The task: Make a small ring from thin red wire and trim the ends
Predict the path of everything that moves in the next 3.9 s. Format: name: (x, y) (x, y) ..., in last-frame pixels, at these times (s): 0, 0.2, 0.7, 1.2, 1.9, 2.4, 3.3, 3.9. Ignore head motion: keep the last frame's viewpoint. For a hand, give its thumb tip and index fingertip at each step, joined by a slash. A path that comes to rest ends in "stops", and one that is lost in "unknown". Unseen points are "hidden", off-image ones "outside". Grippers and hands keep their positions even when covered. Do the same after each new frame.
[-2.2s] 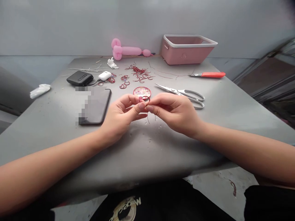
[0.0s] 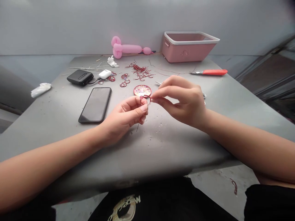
left hand: (152, 107)/(147, 108) (145, 103)/(141, 105) (152, 109)/(146, 109) (151, 106)/(148, 110) (145, 103)/(140, 107) (152, 111)/(147, 111) (144, 104)/(141, 104) (146, 108)/(148, 113)
right hand: (152, 98)/(151, 104) (145, 109)/(146, 108) (143, 106)/(146, 103) (144, 106)/(146, 105) (149, 107)/(145, 103) (150, 111)/(148, 114) (143, 112)/(147, 107) (152, 110)/(159, 114)

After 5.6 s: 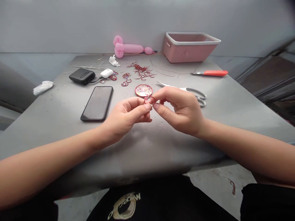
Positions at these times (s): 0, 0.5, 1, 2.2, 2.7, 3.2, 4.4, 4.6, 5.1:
red wire ring with pink bead: (150, 102) (150, 102) (145, 99) (147, 100) (147, 103) (151, 98) (149, 106) (152, 111) (149, 106)
left hand: (154, 105)/(150, 112) (156, 107)/(150, 110) (150, 101)/(144, 107) (150, 102)/(146, 108) (154, 107)/(149, 116) (156, 103)/(152, 113) (159, 110)/(151, 120) (162, 118)/(155, 126) (156, 108)/(152, 118)
right hand: (155, 105)/(151, 109) (151, 105)/(152, 106) (151, 101)/(153, 98) (151, 105)/(152, 106) (157, 110)/(153, 120) (157, 107)/(157, 108) (153, 106)/(160, 106) (157, 112)/(160, 113) (155, 103)/(160, 102)

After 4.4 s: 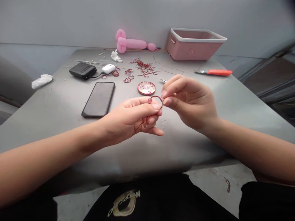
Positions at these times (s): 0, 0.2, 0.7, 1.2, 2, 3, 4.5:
red wire ring with pink bead: (156, 103) (160, 108) (156, 103) (158, 108) (153, 101) (156, 102) (158, 98)
left hand: (166, 108)/(158, 118) (170, 116)/(164, 124) (162, 105)/(159, 116) (156, 113)/(153, 119) (155, 104)/(147, 112) (151, 108)/(147, 116) (162, 100)/(153, 116)
right hand: (160, 103)/(167, 103) (164, 109)/(167, 110) (162, 100)/(168, 99) (158, 111)/(162, 111) (161, 104)/(158, 111) (159, 107)/(156, 108) (160, 108)/(164, 106)

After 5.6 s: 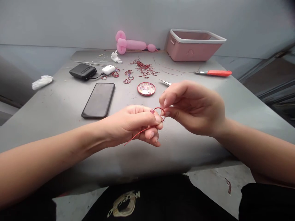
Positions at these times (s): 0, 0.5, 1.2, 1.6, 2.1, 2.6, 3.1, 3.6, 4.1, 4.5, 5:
red wire ring with pink bead: (159, 114) (155, 106) (156, 107) (153, 104) (153, 105) (150, 100) (154, 105) (156, 110) (156, 107) (157, 108) (160, 111)
left hand: (164, 120)/(158, 130) (158, 109)/(152, 117) (163, 111)/(154, 121) (159, 107)/(150, 115) (159, 106)/(151, 119) (154, 102)/(150, 114) (159, 111)/(155, 119) (162, 118)/(154, 127) (155, 111)/(149, 118) (158, 113)/(151, 123) (164, 113)/(156, 131)
right hand: (161, 111)/(168, 110) (156, 109)/(157, 108) (159, 108)/(158, 111) (156, 109)/(160, 105) (165, 130)/(161, 130) (154, 111)/(157, 108) (157, 112)/(159, 112) (164, 95)/(163, 93) (158, 111)/(158, 114) (160, 112)/(161, 115) (161, 120)/(160, 121)

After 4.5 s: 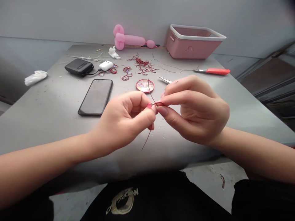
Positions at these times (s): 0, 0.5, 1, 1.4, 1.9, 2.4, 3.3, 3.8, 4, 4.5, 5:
red wire ring with pink bead: (156, 105) (159, 109) (155, 104) (156, 110) (152, 104) (156, 102) (152, 106) (147, 98) (146, 100) (147, 102) (146, 99)
left hand: (157, 111)/(150, 121) (163, 111)/(154, 129) (155, 108)/(147, 118) (156, 113)/(147, 121) (149, 110)/(146, 118) (158, 108)/(153, 120) (148, 106)/(142, 113) (151, 99)/(145, 107) (152, 103)/(147, 109) (153, 104)/(151, 112) (150, 101)/(150, 113)
right hand: (159, 109)/(160, 113) (160, 117)/(159, 118) (156, 111)/(157, 108) (162, 114)/(158, 123) (158, 111)/(152, 115) (171, 129)/(165, 119) (151, 114)/(152, 107) (152, 101)/(153, 100) (149, 103)/(153, 100) (153, 101)/(155, 103) (157, 98)/(155, 106)

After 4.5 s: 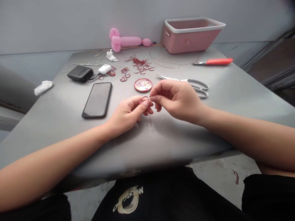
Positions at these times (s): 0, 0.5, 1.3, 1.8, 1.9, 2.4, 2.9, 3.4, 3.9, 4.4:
red wire ring with pink bead: (145, 101) (142, 98) (145, 107) (146, 111) (142, 101) (146, 104) (148, 105) (143, 103) (146, 107) (146, 111)
left hand: (150, 102)/(150, 111) (147, 100)/(148, 111) (152, 113)/(151, 125) (156, 119)/(150, 136) (151, 107)/(150, 120) (148, 107)/(142, 122) (154, 111)/(154, 122) (147, 108)/(144, 121) (146, 110)/(142, 125) (148, 112)/(145, 125)
right hand: (151, 99)/(152, 101) (153, 96)/(151, 104) (152, 114)/(150, 111) (149, 118)/(152, 114) (149, 106)/(153, 97) (146, 106)/(145, 102) (149, 107)/(150, 110) (151, 104)/(146, 105) (151, 105)/(149, 109) (147, 114)/(150, 116)

